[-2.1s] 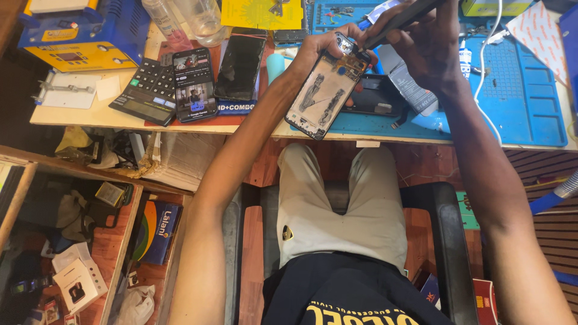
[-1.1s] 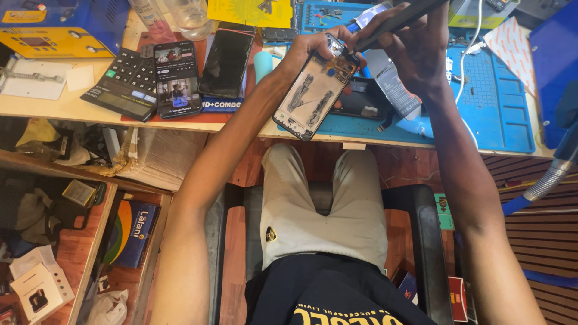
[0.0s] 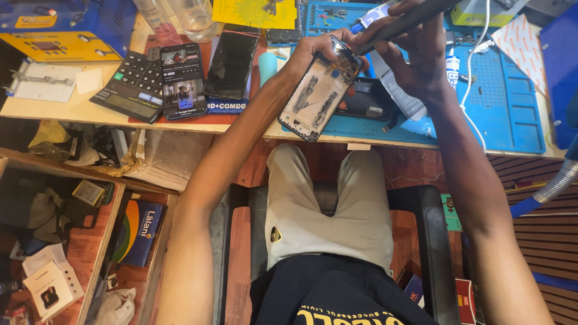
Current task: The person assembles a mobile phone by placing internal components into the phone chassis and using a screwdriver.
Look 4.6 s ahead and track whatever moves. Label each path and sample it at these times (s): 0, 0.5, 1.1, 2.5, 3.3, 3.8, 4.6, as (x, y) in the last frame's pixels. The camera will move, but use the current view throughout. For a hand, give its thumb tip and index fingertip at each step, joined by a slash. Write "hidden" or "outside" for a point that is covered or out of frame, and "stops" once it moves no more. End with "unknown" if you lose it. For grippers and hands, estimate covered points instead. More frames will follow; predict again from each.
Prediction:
opened phone chassis: (320, 90) (320, 91) (311, 58) (307, 55) (309, 54) (310, 54) (317, 62)
grey electric screwdriver: (405, 21) (404, 22) (372, 29) (366, 74) (365, 77) (368, 72) (363, 72)
left hand: (332, 53)/(355, 42) (330, 54)/(354, 43) (301, 19)/(341, 13) (290, 17)/(325, 9) (291, 17)/(326, 10) (293, 17)/(328, 12) (306, 22)/(338, 5)
right hand: (377, 44)/(399, 18) (377, 44)/(398, 16) (372, 64)/(370, 53) (375, 87)/(375, 74) (375, 85)/(377, 72) (374, 83)/(372, 70) (366, 92)/(361, 73)

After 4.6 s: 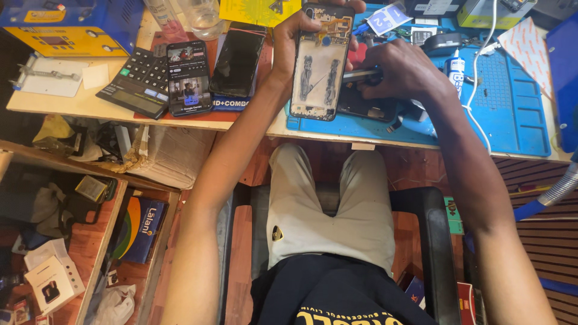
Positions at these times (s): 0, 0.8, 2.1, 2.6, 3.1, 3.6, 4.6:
opened phone chassis: (322, 63) (324, 65) (346, 95) (345, 96) (344, 96) (336, 91) (336, 98)
grey electric screwdriver: (367, 74) (367, 79) (363, 54) (362, 63) (367, 64) (398, 27) (396, 28)
left hand: (312, 24)/(344, 7) (301, 1)/(344, 8) (339, 24)/(374, 29) (340, 26)/(376, 31) (343, 22)/(380, 34) (342, 25)/(366, 41) (347, 34)/(376, 48)
right hand: (370, 94)/(365, 75) (370, 95)/(364, 77) (362, 63)/(363, 50) (368, 63)/(360, 52) (364, 71)/(360, 55) (407, 25)/(400, 9) (376, 41)/(394, 24)

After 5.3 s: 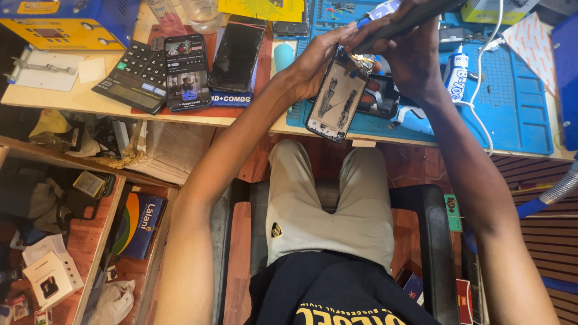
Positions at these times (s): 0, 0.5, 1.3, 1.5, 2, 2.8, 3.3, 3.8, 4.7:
opened phone chassis: (340, 94) (343, 89) (355, 74) (350, 79) (346, 77) (320, 46) (318, 49) stops
grey electric screwdriver: (404, 22) (387, 15) (390, 5) (394, 7) (394, 8) (375, 57) (359, 67) (373, 82) (359, 79)
left hand: (351, 23)/(382, 22) (346, 15)/(382, 20) outside/(395, 25) outside/(389, 32) outside/(391, 19) outside outside/(348, 1) outside/(347, 0) outside/(347, 5)
right hand: (375, 37)/(398, 20) (373, 26)/outside (389, 7)/outside (385, 12)/outside (386, 10)/outside (367, 83)/(358, 69) (358, 96)/(356, 74) (380, 103)/(374, 92) (379, 96)/(374, 86)

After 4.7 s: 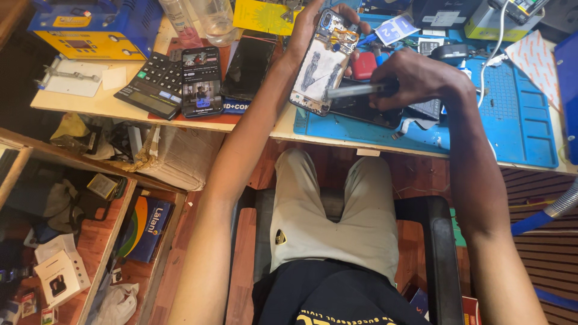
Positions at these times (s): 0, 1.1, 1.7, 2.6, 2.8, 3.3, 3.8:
opened phone chassis: (324, 63) (349, 99) (350, 104) stops
grey electric screwdriver: (361, 90) (370, 46) (370, 54) (385, 52) (378, 31) stops
left hand: outside/(351, 21) (354, 11)/(384, 47) (356, 17)/(387, 47) (361, 27)/(389, 46) (362, 26)/(389, 35) (357, 27)/(396, 43) (357, 24)/(392, 50)
right hand: (379, 107)/(375, 97) (370, 58)/(375, 43) (362, 64)/(371, 49) (365, 63)/(373, 52) (367, 66)/(375, 57) (364, 67)/(371, 60) (360, 66)/(367, 57)

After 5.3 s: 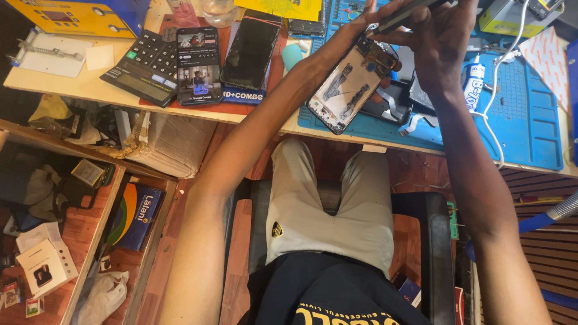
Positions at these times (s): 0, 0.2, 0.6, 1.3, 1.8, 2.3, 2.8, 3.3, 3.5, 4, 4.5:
opened phone chassis: (350, 85) (350, 84) (351, 83) (352, 83) (353, 83) (352, 83) (356, 75) (174, 75) (109, 100) (142, 98) (271, 61)
grey electric screwdriver: (406, 12) (411, 11) (422, 12) (424, 10) (420, 11) (418, 13) (404, 12) (277, 19) (230, 21) hidden hidden
left hand: (367, 6)/(406, 30) (375, 9)/(399, 29) (373, 13)/(399, 51) (373, 15)/(398, 41) (377, 16)/(393, 25) (376, 14)/(390, 27) outside/(408, 31) outside/(278, 4) (92, 21)/(174, 12) (84, 28)/(157, 16) outside/(314, 2)
right hand: (421, 11)/outside (422, 17)/outside (412, 23)/outside (407, 20)/outside (406, 19)/outside (404, 19)/outside (412, 16)/outside (275, 16)/(272, 19) (231, 33)/(206, 18) unknown

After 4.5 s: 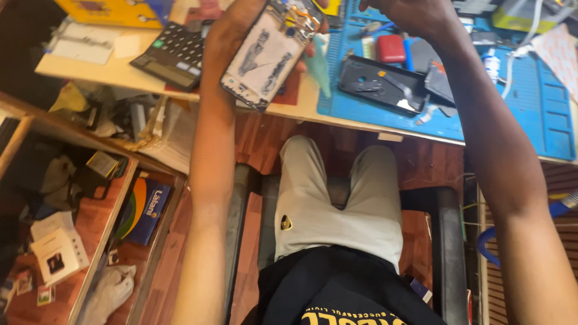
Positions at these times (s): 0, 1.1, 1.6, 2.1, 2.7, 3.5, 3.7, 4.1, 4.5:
opened phone chassis: (273, 52) hidden (261, 27) (266, 14) (273, 10) (275, 13) (278, 11) (282, 14) (321, 22)
left hand: outside/(311, 0) (253, 27)/(256, 20) (222, 38)/(220, 21) (223, 33)/(212, 32) (242, 47)/(220, 30) (236, 36)/(217, 25) (239, 32)/(220, 20) outside outside/(321, 0)

